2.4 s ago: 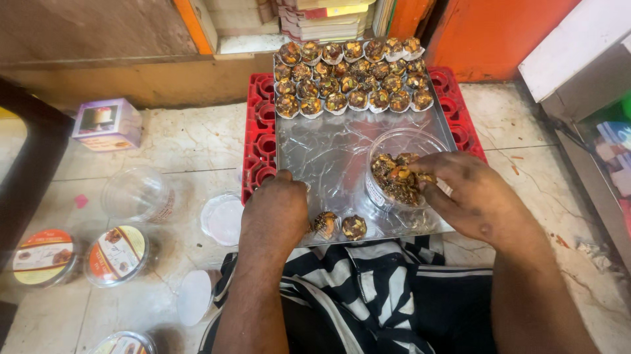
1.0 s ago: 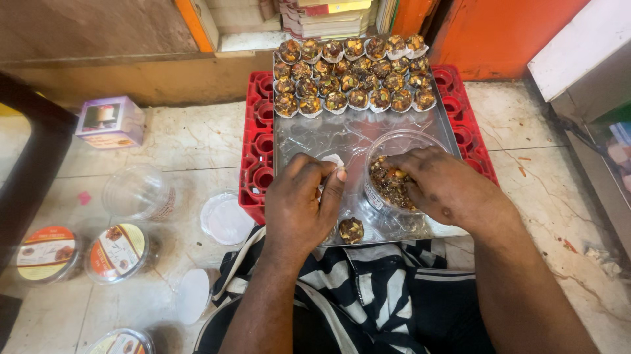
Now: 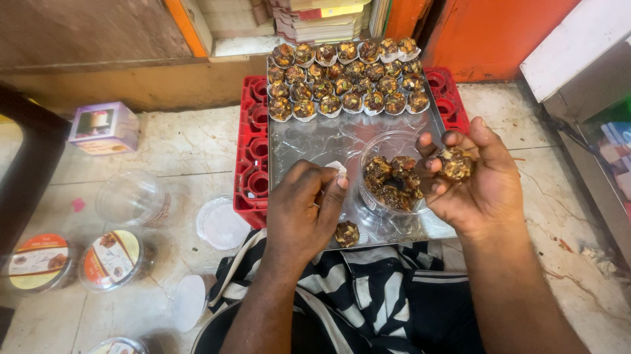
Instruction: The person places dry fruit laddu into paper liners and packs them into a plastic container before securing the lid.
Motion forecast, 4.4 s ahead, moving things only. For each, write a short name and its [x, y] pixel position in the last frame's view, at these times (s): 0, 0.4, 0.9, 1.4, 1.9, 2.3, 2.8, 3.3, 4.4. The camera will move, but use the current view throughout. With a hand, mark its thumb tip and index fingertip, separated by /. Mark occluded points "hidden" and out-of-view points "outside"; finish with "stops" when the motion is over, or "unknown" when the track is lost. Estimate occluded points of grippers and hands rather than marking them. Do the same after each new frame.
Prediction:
dry fruit laddu: [455, 164] [450, 185] [459, 150] [472, 177] [468, 161] [472, 171] [486, 157] [465, 167] [456, 181]
white paper liner: [335, 170] [346, 169] [346, 167] [348, 171] [347, 172] [348, 171] [348, 171] [351, 170] [353, 176]
left hand: [345, 179]/[336, 177] [356, 184]/[347, 175] [354, 182]/[348, 175] [357, 184]/[350, 178] [358, 186]/[349, 180] [353, 180]/[346, 177] [356, 183]/[353, 176] [344, 175]/[349, 174] [350, 180]/[351, 170]
right hand: [482, 119]/[461, 140] [474, 128]/[471, 175] [479, 130]/[445, 127] [483, 130]/[484, 162] [487, 135]/[472, 137] [511, 126]/[483, 162] [514, 130]/[479, 137] [481, 133]/[471, 150] [470, 130]/[469, 169]

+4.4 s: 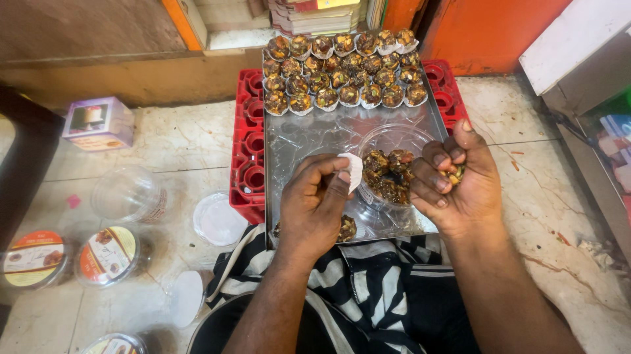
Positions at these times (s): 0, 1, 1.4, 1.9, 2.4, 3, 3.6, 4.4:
dry fruit laddu: [454, 174] [447, 177] [447, 160] [456, 166] [465, 166] [446, 160] [426, 152] [448, 186]
left hand: [347, 174]/[349, 164] [344, 177]/[334, 151] [340, 177]/[344, 161] stops
right hand: [469, 123]/[467, 162] [455, 132]/[465, 161] [456, 129]/[447, 120] [473, 120]/[470, 153] [487, 118]/[473, 146] [463, 126]/[432, 136] [462, 122]/[434, 134] [466, 139]/[456, 173]

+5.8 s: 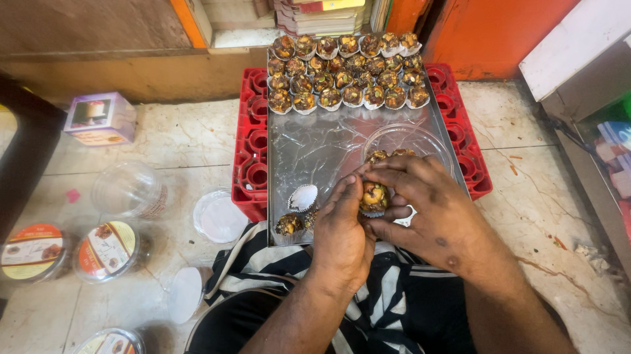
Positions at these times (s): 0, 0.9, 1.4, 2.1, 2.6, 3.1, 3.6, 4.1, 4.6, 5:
dry fruit laddu: [373, 196] [291, 51] [275, 62] [285, 63] stops
dry fruit laddu: hidden hidden hidden hidden hidden hidden [397, 192] [424, 149] [439, 164] [450, 177]
white paper liner: [373, 209] [281, 58] [282, 64] [283, 71] stops
white paper liner: [303, 198] [303, 198] [303, 198] [307, 187] [309, 179] [300, 155] [320, 144] [332, 148] [338, 150] [342, 150]
left hand: [348, 178]/[375, 167] [189, 131]/[200, 125] [189, 121]/[196, 115] [301, 187]/[288, 186] [302, 195]/[297, 188] [306, 167]/[297, 162] [326, 158]/[317, 152] [335, 161]/[326, 153] [342, 164]/[332, 156] [346, 166]/[336, 160]
right hand: [375, 224]/[371, 173] [287, 68]/[286, 42] [278, 73]/[273, 47] [319, 93]/[327, 71] [413, 197]/[401, 170] [388, 210]/[383, 176] [377, 210]/[389, 194] [442, 141]/[437, 135] [448, 136]/[437, 132] [467, 123]/[470, 165]

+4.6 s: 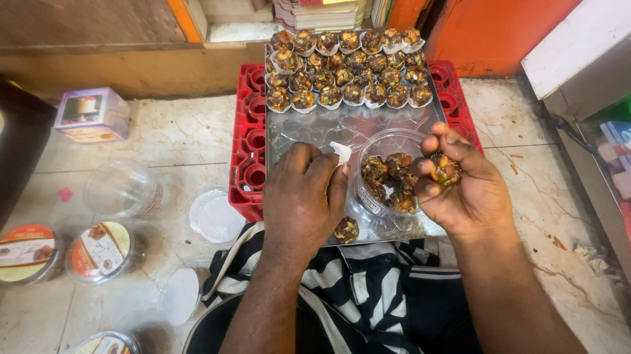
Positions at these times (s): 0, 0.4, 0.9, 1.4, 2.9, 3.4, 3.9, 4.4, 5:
dry fruit laddu: [445, 169] [457, 183] [472, 157] [471, 176] [473, 169] [433, 147] [460, 173] [446, 163] [399, 186]
white paper liner: [340, 152] [344, 153] [340, 154] [344, 167] [343, 166] [339, 169] [346, 173] [344, 171] [371, 179]
left hand: [346, 169]/[335, 160] [349, 171]/[338, 164] [351, 172]/[339, 164] [348, 180]/[338, 174] [340, 161]/[341, 166] [339, 166]/[324, 153] [343, 169]/[329, 140] [348, 169]/[348, 154] [350, 170]/[362, 160]
right hand: [455, 140]/[444, 136] [475, 128]/[478, 171] [497, 124]/[458, 122] [490, 131]/[481, 171] [488, 126]/[476, 161] [444, 148]/[426, 125] [469, 143]/[466, 148] [455, 143]/[445, 144] [397, 214]/[392, 165]

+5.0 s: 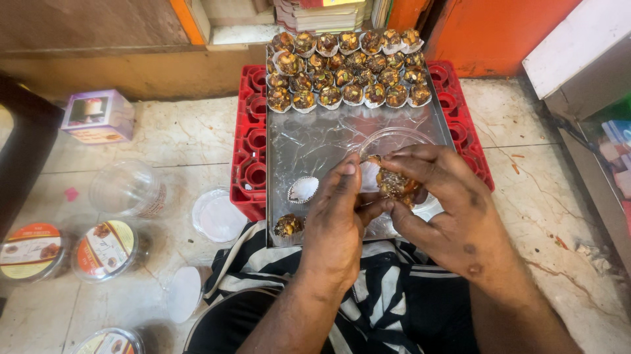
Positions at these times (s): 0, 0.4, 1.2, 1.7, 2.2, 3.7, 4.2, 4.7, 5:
dry fruit laddu: [288, 62] [288, 62] [288, 62] [277, 50] hidden [280, 56] stops
dry fruit laddu: [395, 182] [400, 173] [379, 189] [351, 56] [301, 53] [305, 57] stops
white paper liner: [285, 71] [285, 71] [285, 71] [272, 57] hidden [279, 64] stops
white paper liner: [369, 177] [381, 187] [379, 203] [339, 65] hidden [305, 66] stops
white paper liner: [304, 189] [304, 189] [304, 189] [304, 189] [304, 189] hidden hidden [305, 160] [310, 148]
left hand: [348, 168]/[360, 158] [357, 174]/[380, 165] [351, 174]/[376, 161] [289, 57]/[279, 20] [269, 59]/[276, 52] [300, 192]/[294, 188] [288, 185]/[288, 180] [311, 170]/[295, 172] [321, 160]/[307, 157]
right hand: [394, 211]/[389, 162] [397, 201]/[401, 152] [376, 226]/[376, 171] [346, 78]/[347, 48] [309, 67]/[302, 48] [405, 164]/[412, 141] [403, 181]/[401, 162] [392, 188]/[383, 146] [385, 188]/[377, 150]

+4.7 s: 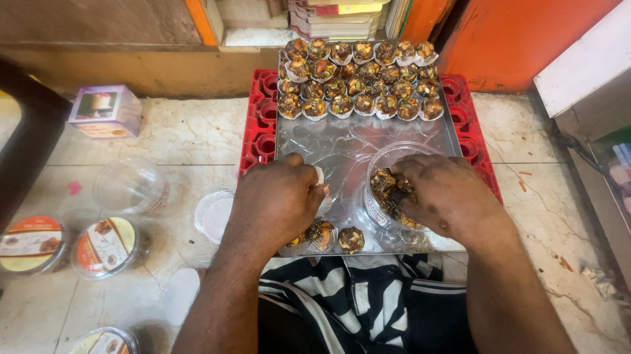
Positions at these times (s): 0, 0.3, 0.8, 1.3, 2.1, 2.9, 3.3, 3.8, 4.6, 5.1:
dry fruit laddu: hidden hidden hidden hidden [476, 170] [469, 184] [477, 175] [463, 167] [469, 176] [459, 174]
white paper liner: [318, 177] [325, 167] [333, 170] [339, 170] [381, 152] [382, 177] [379, 174] [379, 174] [365, 178] [375, 183]
left hand: [325, 190]/[308, 190] [336, 182]/[323, 177] [343, 186]/[328, 182] [348, 187]/[335, 180] [395, 169]/[371, 171] [395, 191]/[372, 197] [393, 187]/[371, 189] [392, 186]/[372, 187] [383, 188]/[363, 193] [376, 165]/[369, 184]
right hand: [405, 210]/[398, 166] [398, 209]/[392, 170] [396, 205]/[402, 173] [395, 208]/[399, 181] [490, 143]/[480, 140] [492, 120]/[493, 163] [499, 137]/[480, 153] [484, 135]/[479, 156] [488, 126]/[483, 150] [475, 146]/[469, 141]

